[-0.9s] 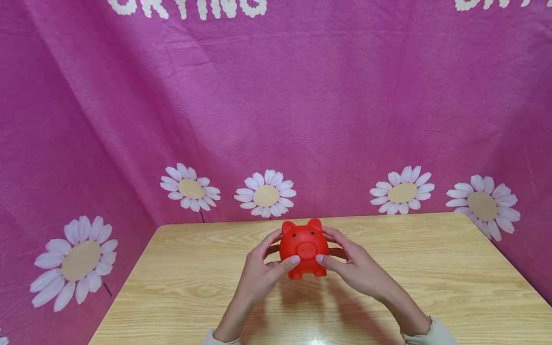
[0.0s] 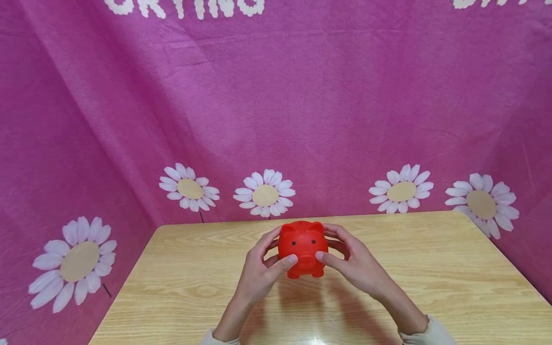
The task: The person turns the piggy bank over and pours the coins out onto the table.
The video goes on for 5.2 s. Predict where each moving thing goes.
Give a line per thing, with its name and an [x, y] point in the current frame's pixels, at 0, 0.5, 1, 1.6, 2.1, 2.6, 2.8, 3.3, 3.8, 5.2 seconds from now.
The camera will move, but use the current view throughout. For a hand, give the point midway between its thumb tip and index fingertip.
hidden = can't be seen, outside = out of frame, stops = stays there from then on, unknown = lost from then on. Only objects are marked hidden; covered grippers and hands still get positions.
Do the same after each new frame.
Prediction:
right hand: [318, 238] [320, 243] [320, 243] [320, 242] [321, 245] [322, 249] [322, 248] [320, 245] [317, 239] [317, 241]

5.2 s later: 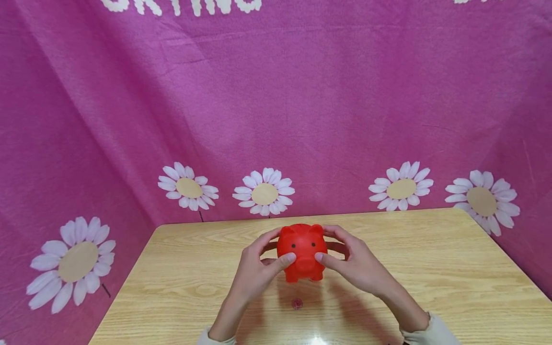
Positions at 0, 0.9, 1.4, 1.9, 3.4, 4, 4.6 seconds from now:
red piggy bank: [302, 252] [302, 238] [303, 239] [302, 240] [303, 255] [305, 260] [303, 234]

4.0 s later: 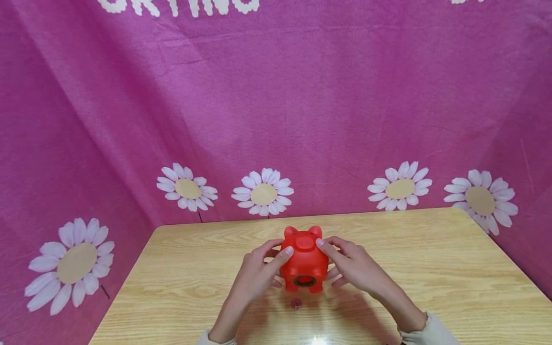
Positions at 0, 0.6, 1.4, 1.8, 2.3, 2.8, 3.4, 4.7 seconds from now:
red piggy bank: [304, 260] [302, 234] [301, 236] [301, 249] [301, 258] [301, 235] [301, 236] [302, 253]

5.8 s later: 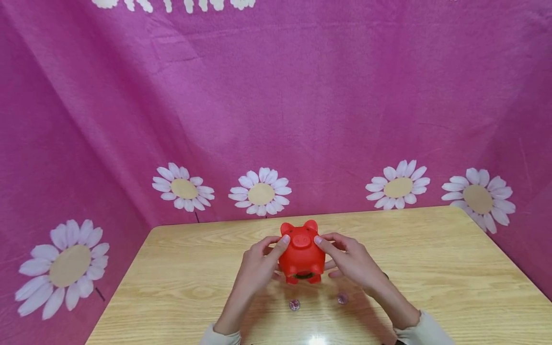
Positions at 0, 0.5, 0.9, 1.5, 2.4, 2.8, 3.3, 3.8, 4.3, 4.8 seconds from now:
red piggy bank: [302, 253] [303, 249] [304, 234] [303, 237] [304, 254] [305, 257] [304, 246] [303, 232] [304, 233] [297, 237]

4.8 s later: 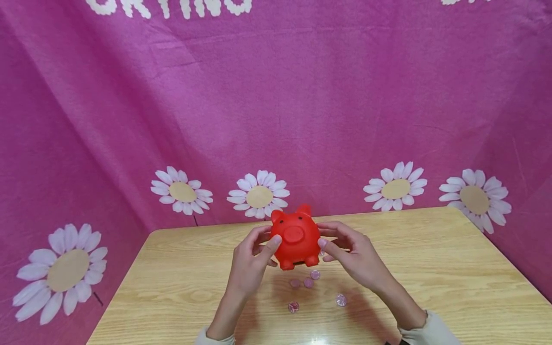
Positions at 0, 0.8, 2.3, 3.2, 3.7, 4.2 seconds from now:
red piggy bank: [295, 239] [296, 245] [298, 243] [297, 250] [297, 257] [295, 268]
left hand: [282, 229] [279, 231] [289, 235] [289, 239] [290, 245] [290, 259]
right hand: [319, 232] [319, 230] [315, 238] [312, 242] [312, 247] [307, 259]

